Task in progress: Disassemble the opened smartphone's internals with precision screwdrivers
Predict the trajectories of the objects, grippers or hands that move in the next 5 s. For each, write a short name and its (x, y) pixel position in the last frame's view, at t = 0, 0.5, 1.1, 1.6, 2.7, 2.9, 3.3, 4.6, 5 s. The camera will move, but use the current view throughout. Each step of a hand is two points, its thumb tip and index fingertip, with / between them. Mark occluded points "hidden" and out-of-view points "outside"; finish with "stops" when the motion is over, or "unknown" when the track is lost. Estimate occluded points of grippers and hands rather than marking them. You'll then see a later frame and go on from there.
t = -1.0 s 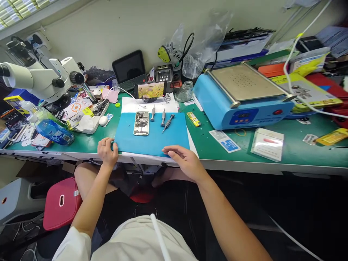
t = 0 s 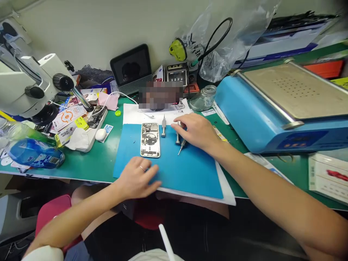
silver precision screwdriver: (178, 133) (178, 133) (178, 133) hidden (172, 120) (169, 123) stops
left hand: (160, 182)/(157, 169) (167, 190)/(178, 170) (172, 180)/(176, 163) (169, 140)/(171, 132) (167, 136)/(167, 137) (164, 137)/(163, 141) (168, 138)/(166, 141) (165, 138)/(167, 142) (165, 139)/(167, 142)
right hand: (172, 125)/(173, 124) (173, 125)/(171, 122) (178, 122)/(175, 123) (171, 119)/(169, 121) (171, 121)/(168, 123) (169, 131)/(165, 128) (198, 112)/(191, 113) (203, 109)/(198, 102) (198, 116)/(198, 113)

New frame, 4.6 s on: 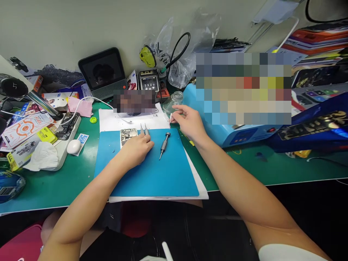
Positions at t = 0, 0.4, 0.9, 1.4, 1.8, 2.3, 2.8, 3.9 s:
left hand: (144, 146)/(147, 149) (144, 147)/(147, 149) (145, 146)/(147, 149) (145, 147)/(147, 149) (145, 147)/(147, 149) (145, 147)/(147, 149) (146, 146)/(147, 150) (151, 143)/(150, 145)
right hand: (174, 116)/(169, 108) (171, 121)/(170, 119) (170, 122)/(168, 125) (170, 123)/(168, 125) (171, 122)/(169, 126) (169, 121)/(169, 125) (171, 123)/(169, 118) (269, 168)/(261, 163)

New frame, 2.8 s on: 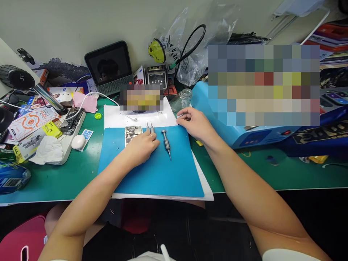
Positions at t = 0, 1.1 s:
left hand: (151, 144)/(152, 147) (157, 141)/(155, 143)
right hand: (178, 121)/(176, 116) (281, 172)/(273, 166)

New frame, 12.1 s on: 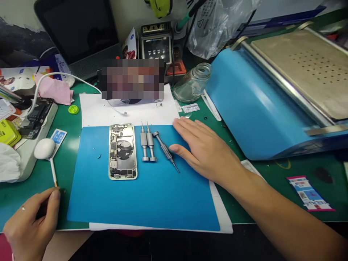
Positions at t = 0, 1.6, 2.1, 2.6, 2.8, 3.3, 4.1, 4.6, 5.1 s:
dark gray precision screwdriver: (166, 151) (166, 151) (166, 151) (166, 151) (166, 151) (166, 151) (182, 138) (195, 139) (206, 145)
white cigarette: (54, 173) hidden hidden (53, 176) (54, 176) (54, 176) (50, 180) stops
right hand: (169, 148)/(171, 123) (166, 153)/(162, 129) (165, 150)/(162, 129) (170, 147)/(168, 117) (171, 148)/(167, 119) unknown

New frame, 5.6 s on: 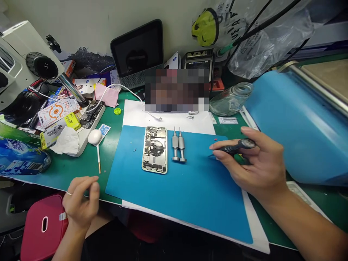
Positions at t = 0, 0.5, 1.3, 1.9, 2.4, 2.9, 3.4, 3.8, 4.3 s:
dark gray precision screwdriver: (233, 149) (187, 157) (182, 167) (187, 167) (188, 175) (200, 138) (190, 141) (186, 135) hidden
left hand: (96, 182)/(99, 180) (148, 183)/(151, 170) (158, 191)/(158, 169) (159, 192)/(162, 169) (158, 191)/(163, 170) (157, 190)/(163, 171) (156, 191)/(164, 172) (156, 193)/(162, 178) (158, 196)/(163, 181)
right hand: (211, 151)/(232, 131) (175, 161)/(196, 147) (169, 166)/(188, 153) (170, 169)/(194, 153) (173, 172)/(183, 171) (202, 136)/(190, 137) (191, 141)/(182, 137) (178, 160)/(170, 149) (179, 152)/(171, 145)

